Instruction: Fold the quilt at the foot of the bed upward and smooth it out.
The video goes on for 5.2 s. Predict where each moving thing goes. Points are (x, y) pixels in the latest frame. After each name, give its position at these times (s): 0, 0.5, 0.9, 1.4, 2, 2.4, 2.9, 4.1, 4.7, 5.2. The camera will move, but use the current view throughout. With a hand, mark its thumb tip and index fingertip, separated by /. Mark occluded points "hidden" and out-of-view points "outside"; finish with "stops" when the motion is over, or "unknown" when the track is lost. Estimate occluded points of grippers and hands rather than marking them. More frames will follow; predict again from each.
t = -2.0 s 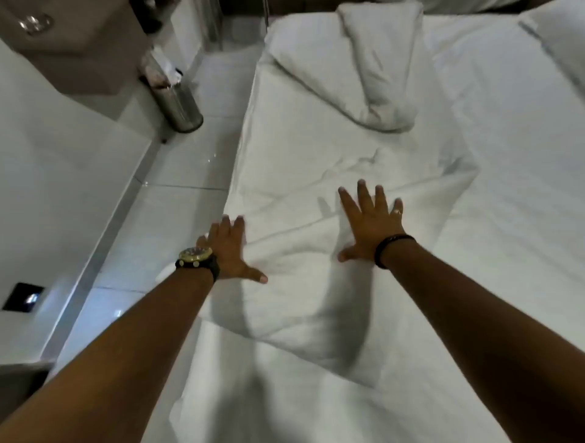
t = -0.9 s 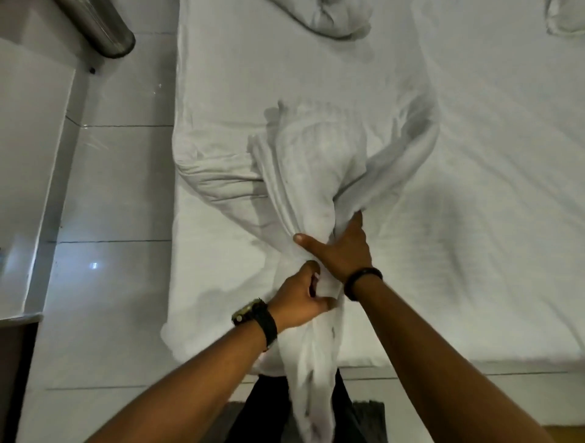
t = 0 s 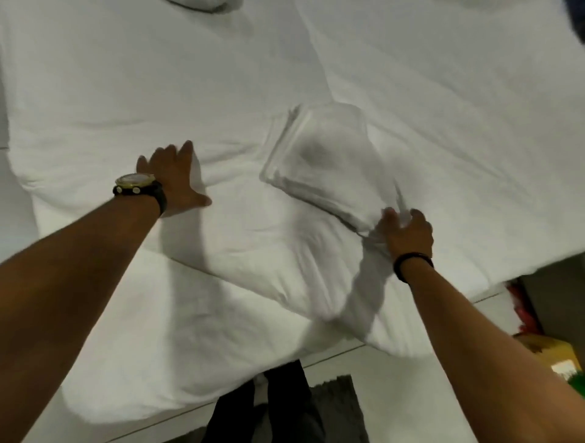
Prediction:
white quilt: (219, 137) (236, 138) (232, 135) (219, 198) (191, 210) (186, 201) (206, 212) (205, 196) (192, 125) (183, 85)
left hand: (211, 203)/(189, 141) (229, 192)/(208, 152) (254, 168)/(247, 183) (251, 286)/(189, 233) outside (101, 406)/(89, 393) (77, 397)/(58, 403) (162, 299)/(118, 274) (122, 181)/(81, 157) (167, 115)/(138, 89)
right hand: (387, 209)/(409, 215) (360, 192)/(391, 191) (368, 188)/(374, 195) (187, 431)/(173, 398) (239, 408)/(248, 368) (226, 337)/(241, 304) (363, 279)/(393, 287) (321, 257)/(345, 230) (285, 148)/(300, 125) (228, 97)/(236, 73)

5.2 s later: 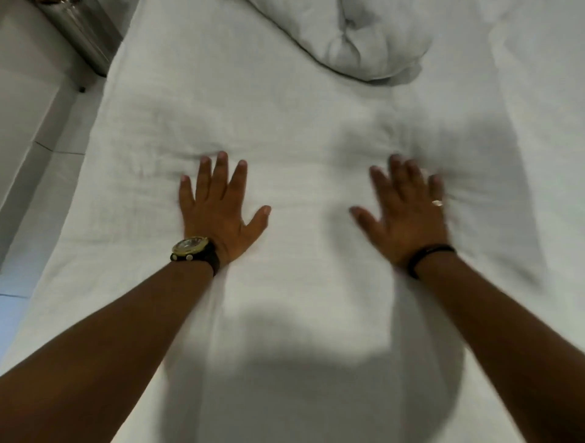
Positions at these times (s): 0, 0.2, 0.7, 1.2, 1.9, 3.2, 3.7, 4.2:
white quilt: (297, 174) (298, 164) (303, 253) outside outside (216, 370) (296, 241) (330, 182)
left hand: (263, 208)/(238, 166) (262, 210)/(240, 163) (259, 210)/(231, 170) outside outside (105, 333)/(154, 263) (239, 174)/(274, 126) (249, 143)/(276, 100)
right hand: (356, 207)/(377, 170) (427, 165)/(465, 138) (489, 316)/(549, 294) outside outside outside (337, 356)/(392, 373) (307, 168)/(346, 165)

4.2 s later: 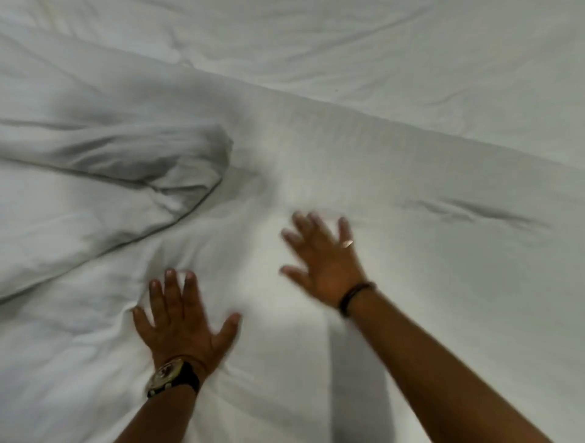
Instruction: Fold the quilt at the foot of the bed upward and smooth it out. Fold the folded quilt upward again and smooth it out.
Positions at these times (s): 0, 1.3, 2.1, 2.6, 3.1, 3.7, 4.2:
white quilt: (302, 247) (143, 282) (109, 233) (81, 211) outside outside outside
left hand: (233, 316)/(187, 275) outside (48, 201)/(79, 131) outside outside outside outside
right hand: (287, 264)/(291, 229) (138, 405)/(204, 384) (67, 301)/(142, 308) (51, 215)/(116, 249) outside outside outside

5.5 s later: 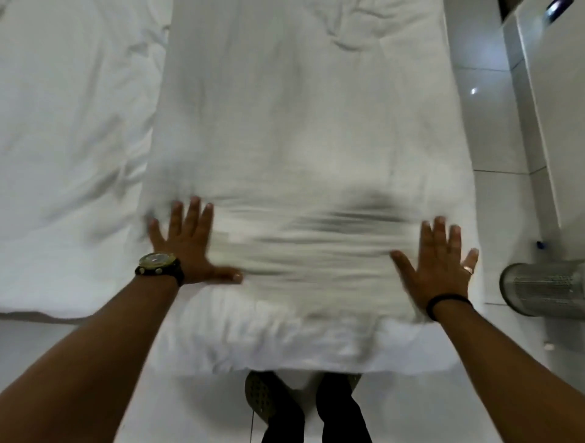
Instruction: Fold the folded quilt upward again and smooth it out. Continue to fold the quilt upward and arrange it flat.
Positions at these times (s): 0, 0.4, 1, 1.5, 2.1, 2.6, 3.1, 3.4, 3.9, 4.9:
white quilt: (311, 155) (309, 121) (310, 90) (309, 91) (299, 129) (305, 175) (309, 204) (302, 207) (296, 227) outside
left hand: (238, 269)/(206, 199) (269, 170)/(250, 129) (254, 161)/(230, 130) (254, 159)/(230, 131) (253, 161)/(230, 121) (262, 316)/(244, 267) (215, 328)/(186, 271) (194, 347)/(166, 324) (176, 384)/(165, 376) outside
right hand: (398, 248)/(432, 224) (331, 177)/(352, 151) (290, 93)/(305, 71) (264, 77)/(274, 51) (292, 178)/(308, 147) (340, 288)/(357, 256) (360, 341)/(394, 296) (407, 338)/(444, 305) (416, 368)/(419, 362) outside

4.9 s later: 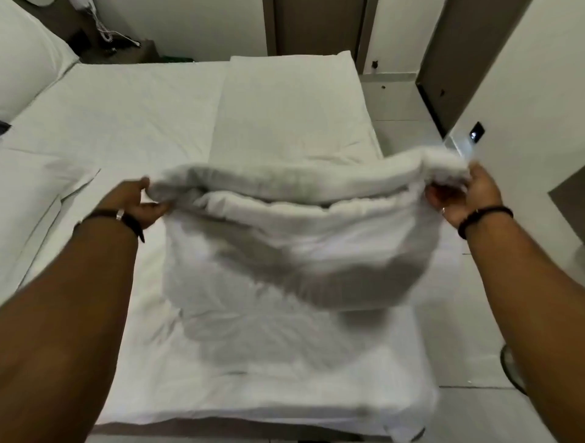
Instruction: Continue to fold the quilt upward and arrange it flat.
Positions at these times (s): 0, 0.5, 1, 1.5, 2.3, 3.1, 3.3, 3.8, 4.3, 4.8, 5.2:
white quilt: (297, 192) (305, 190) (301, 206) (303, 208) (292, 198) (285, 268) (281, 265) (277, 143) (288, 151) (284, 157) (281, 222)
left hand: (164, 177)/(161, 183) (254, 278)/(248, 234) (264, 210)/(248, 186) (230, 297)/(224, 254) (190, 300)/(206, 275) (163, 436)/(186, 401) (164, 423)/(184, 404) (185, 118)/(172, 80) (227, 232)/(233, 189) (212, 233)/(234, 204) (173, 354)/(207, 310)
right hand: (470, 161)/(448, 167) (318, 257)/(333, 228) (356, 196)/(373, 180) (370, 290)/(388, 259) (386, 308)/(372, 281) outside/(374, 413) (384, 428)/(372, 405) (355, 97)/(368, 75) (331, 220)/(330, 186) (337, 223)/(335, 204) (359, 358)/(348, 323)

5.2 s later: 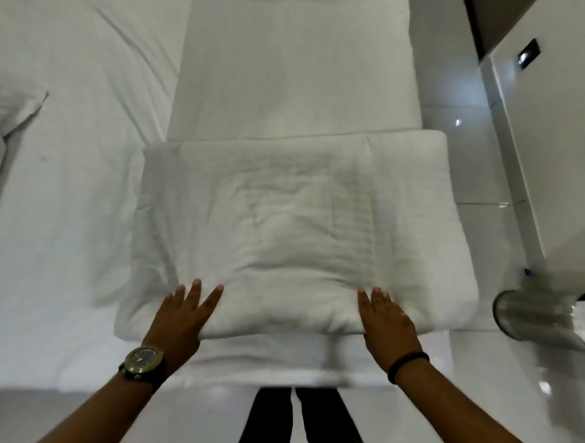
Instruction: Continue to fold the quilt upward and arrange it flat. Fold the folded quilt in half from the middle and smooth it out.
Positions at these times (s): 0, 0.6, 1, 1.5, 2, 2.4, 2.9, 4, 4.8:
white quilt: (297, 183) (296, 198) (299, 207) (296, 208) (298, 220) (297, 224) (298, 197) (296, 75) (302, 80)
left hand: (176, 339)/(211, 289) (221, 344)/(227, 298) (254, 220)/(256, 183) (286, 231)/(275, 198) (297, 329)/(285, 288) (225, 361)/(206, 357) (193, 301)/(195, 295) (222, 169)/(239, 125) (189, 149)/(197, 134)
right hand: (385, 345)/(374, 306) (340, 335)/(340, 290) (352, 208)/(369, 183) (335, 218)/(353, 193) (322, 320)/(339, 290) (385, 367)/(421, 367) (403, 302)/(405, 306) (327, 169)/(344, 120) (384, 149)/(377, 127)

